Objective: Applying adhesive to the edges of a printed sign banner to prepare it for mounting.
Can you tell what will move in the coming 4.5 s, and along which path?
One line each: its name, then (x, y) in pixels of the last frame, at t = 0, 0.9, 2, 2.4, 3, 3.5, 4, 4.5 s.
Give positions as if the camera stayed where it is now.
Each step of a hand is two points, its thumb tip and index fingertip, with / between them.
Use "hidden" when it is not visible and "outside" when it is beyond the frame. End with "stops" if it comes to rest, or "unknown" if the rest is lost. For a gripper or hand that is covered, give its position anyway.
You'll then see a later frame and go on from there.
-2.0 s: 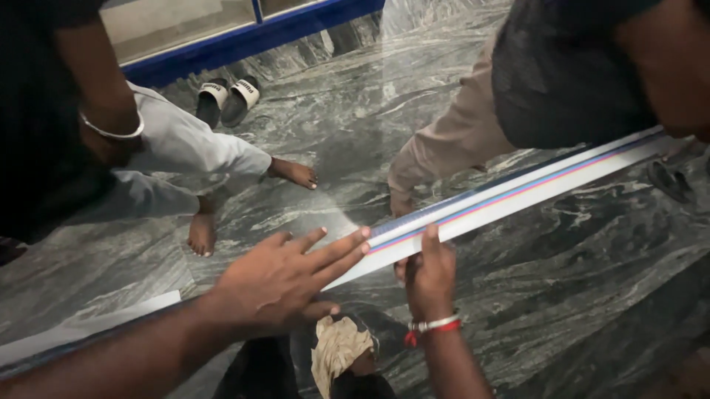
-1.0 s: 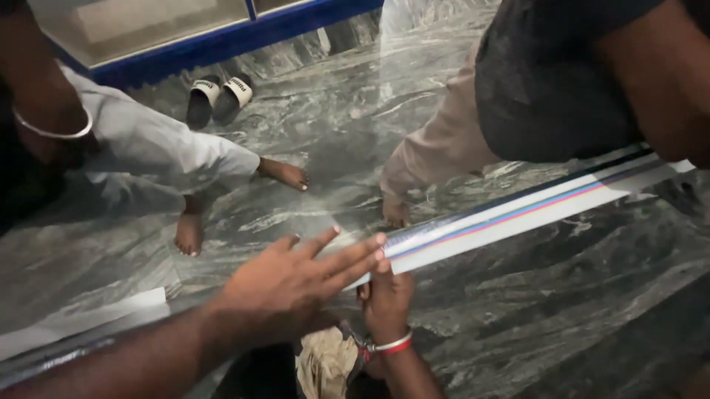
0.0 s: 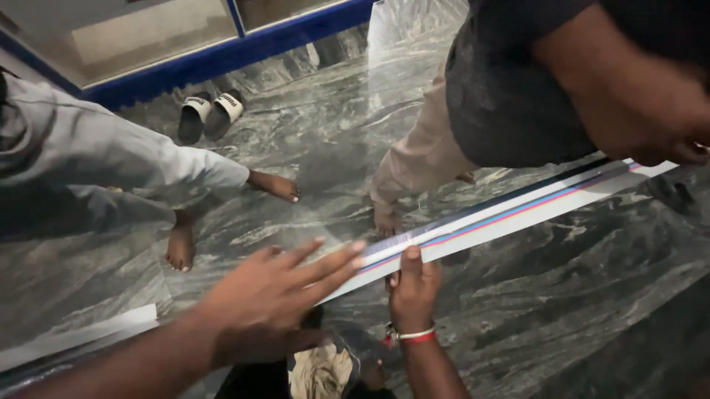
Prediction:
printed sign banner with striped white edge: (377, 262) (408, 227) (456, 210) (462, 203) (494, 194) (472, 174) (481, 200) (395, 240)
left hand: (334, 334)/(366, 252) (355, 296)/(393, 220) (417, 270)/(448, 200) (416, 268)/(447, 194) (447, 260)/(485, 193) (424, 230)/(463, 170) (447, 258)/(484, 190) (546, 233)/(520, 157)
right hand: (416, 244)/(398, 262) (450, 204)/(435, 230) (491, 193)/(469, 211) (495, 192)/(475, 211) (477, 202)/(453, 219) (499, 165)/(485, 193) (490, 205)/(468, 221) (492, 214)/(492, 210)

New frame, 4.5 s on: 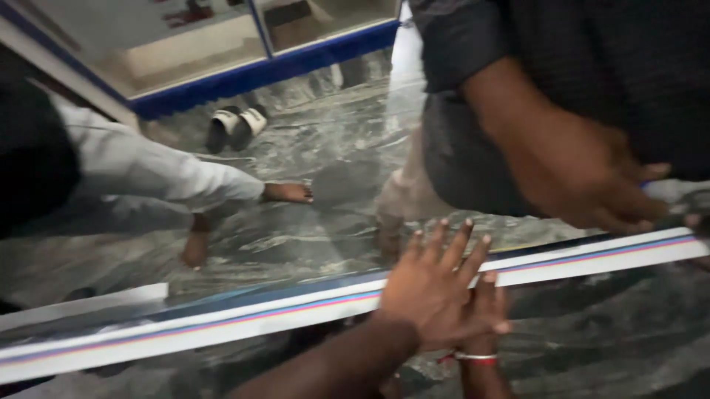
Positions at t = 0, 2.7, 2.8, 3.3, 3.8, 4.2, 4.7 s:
printed sign banner with striped white edge: (366, 297) (328, 353) (365, 320) (486, 214) (467, 228) (432, 236) (448, 230)
left hand: (502, 329)/(489, 241) (180, 327)/(169, 297) (308, 322)/(314, 290) (467, 232)/(473, 212) (459, 232)/(456, 226) (457, 239)/(445, 231) (441, 235)/(428, 220)
right hand: (479, 279)/(482, 272) (545, 324)/(529, 330) (526, 294)/(512, 304) (574, 258)/(544, 267) (650, 262)/(597, 236) (551, 295)/(549, 265) (562, 325)/(552, 304)

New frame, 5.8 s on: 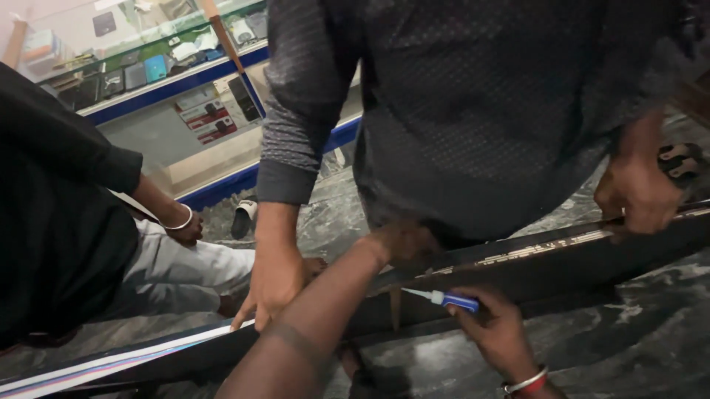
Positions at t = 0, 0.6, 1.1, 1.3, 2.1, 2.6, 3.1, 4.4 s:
printed sign banner with striped white edge: (410, 272) (434, 265) (444, 265) (446, 264) (457, 261) (454, 259) (459, 256) (469, 253)
small blue glue bottle with white nozzle: (455, 301) (433, 303) (437, 300) (442, 300) (460, 298) (477, 311) (505, 327) (624, 325)
left hand: (430, 253)/(440, 251) (435, 269)/(446, 251) (440, 264)/(450, 251) (441, 265)/(450, 258) (436, 270)/(448, 256) (436, 264)/(445, 251) stops
right hand: (452, 311)/(453, 293) (437, 305)/(439, 287) (435, 304)/(435, 282) (436, 303)/(440, 280) (451, 298)/(451, 277) (464, 294)/(466, 274) (489, 288)/(494, 270) (561, 283)/(568, 267)

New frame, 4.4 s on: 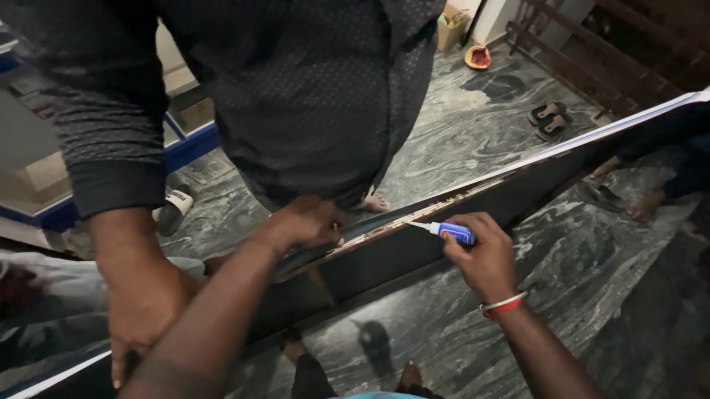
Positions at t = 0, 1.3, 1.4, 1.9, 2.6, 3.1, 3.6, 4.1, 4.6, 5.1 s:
printed sign banner with striped white edge: (372, 225) (378, 219) (378, 220) (372, 219) (355, 226) (349, 227) (343, 223) (337, 226) (341, 224) (343, 228)
small blue glue bottle with white nozzle: (453, 233) (490, 210) (490, 209) (493, 205) (496, 197) (503, 190) (509, 180) (521, 182) (452, 219) (448, 221)
left hand: (339, 242)/(351, 227) (328, 239)/(333, 235) (325, 241)/(330, 236) (310, 251)/(316, 241) (290, 262)/(290, 255) (281, 260)/(287, 249) (270, 257)/(270, 252) (262, 257)/(268, 248) (283, 251)/(282, 247) (293, 248)/(292, 242)
right hand: (447, 235)/(450, 220) (481, 214)/(486, 204) (482, 214)/(485, 203) (485, 209)/(491, 199) (488, 201)/(493, 192) (495, 193)/(502, 183) (502, 181)/(509, 173) (513, 183)/(521, 176) (450, 221)/(453, 212) (448, 225)/(450, 212)

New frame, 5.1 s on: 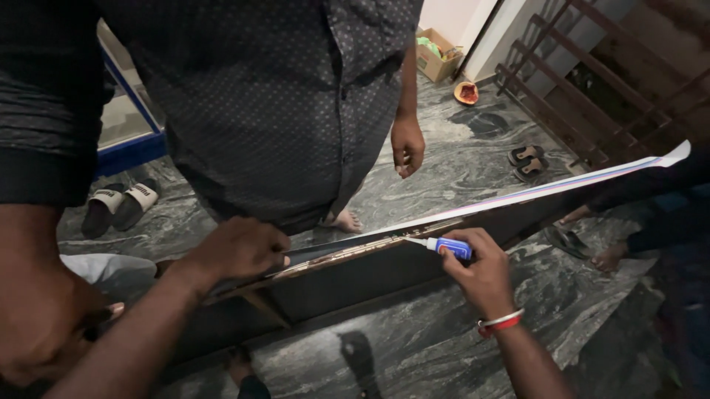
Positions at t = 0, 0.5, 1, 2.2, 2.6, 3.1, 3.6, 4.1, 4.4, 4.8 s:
printed sign banner with striped white edge: (338, 242) (338, 242) (333, 247) (307, 259) (304, 260) (295, 275) (305, 286) (283, 290) (266, 296) (260, 298)
small blue glue bottle with white nozzle: (449, 247) (456, 243) (465, 243) (403, 197) (400, 141) (400, 141) hidden hidden hidden hidden
left hand: (285, 258)/(284, 250) (276, 261)/(275, 256) (270, 271)/(269, 262) (285, 277)/(284, 276) (297, 284)/(295, 275) (303, 292)/(302, 282) (288, 296)/(287, 292) (246, 275)/(235, 293) (242, 276)/(233, 289) (234, 297)/(251, 268)
right hand: (446, 249)/(449, 237) (451, 245)/(456, 233) (461, 244)/(466, 235) (412, 211)/(406, 195) (346, 266)/(323, 295) (323, 259)/(319, 289) (321, 281)/(320, 302) (319, 280)/(314, 307) (288, 277)/(282, 309) (289, 287)/(286, 318)

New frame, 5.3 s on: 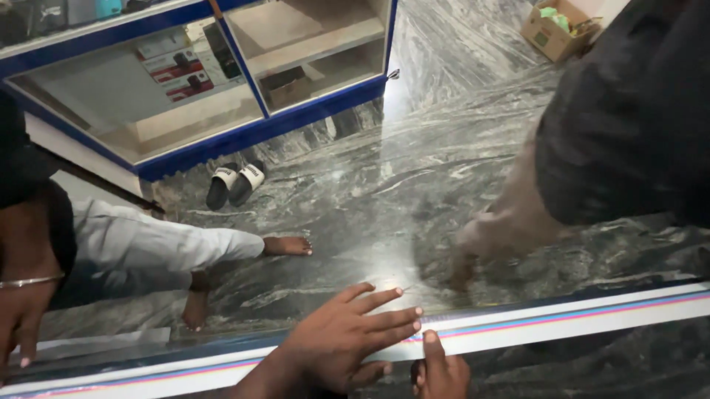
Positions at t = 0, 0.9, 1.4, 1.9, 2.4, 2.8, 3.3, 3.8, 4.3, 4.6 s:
printed sign banner with striped white edge: (427, 339) (457, 336) (458, 338) (456, 333) (454, 332) (453, 335) (494, 319) (483, 323) (483, 313) (519, 304)
left hand: (388, 368)/(414, 324) outside/(440, 329) outside/(444, 330) (401, 375)/(441, 332) (388, 387)/(433, 327) (381, 389)/(433, 324) (421, 396)/(466, 328) (409, 384)/(461, 319) (422, 390)/(470, 315) (465, 373)/(504, 304)
right hand: (434, 332)/(416, 335) (409, 348)/(401, 330) (468, 332)/(451, 330) (453, 340)/(431, 333) (497, 325)/(472, 341) (493, 323)/(469, 339) (478, 329)/(454, 346) (527, 305)/(506, 334) (514, 308)/(491, 321) (508, 314)/(482, 322)

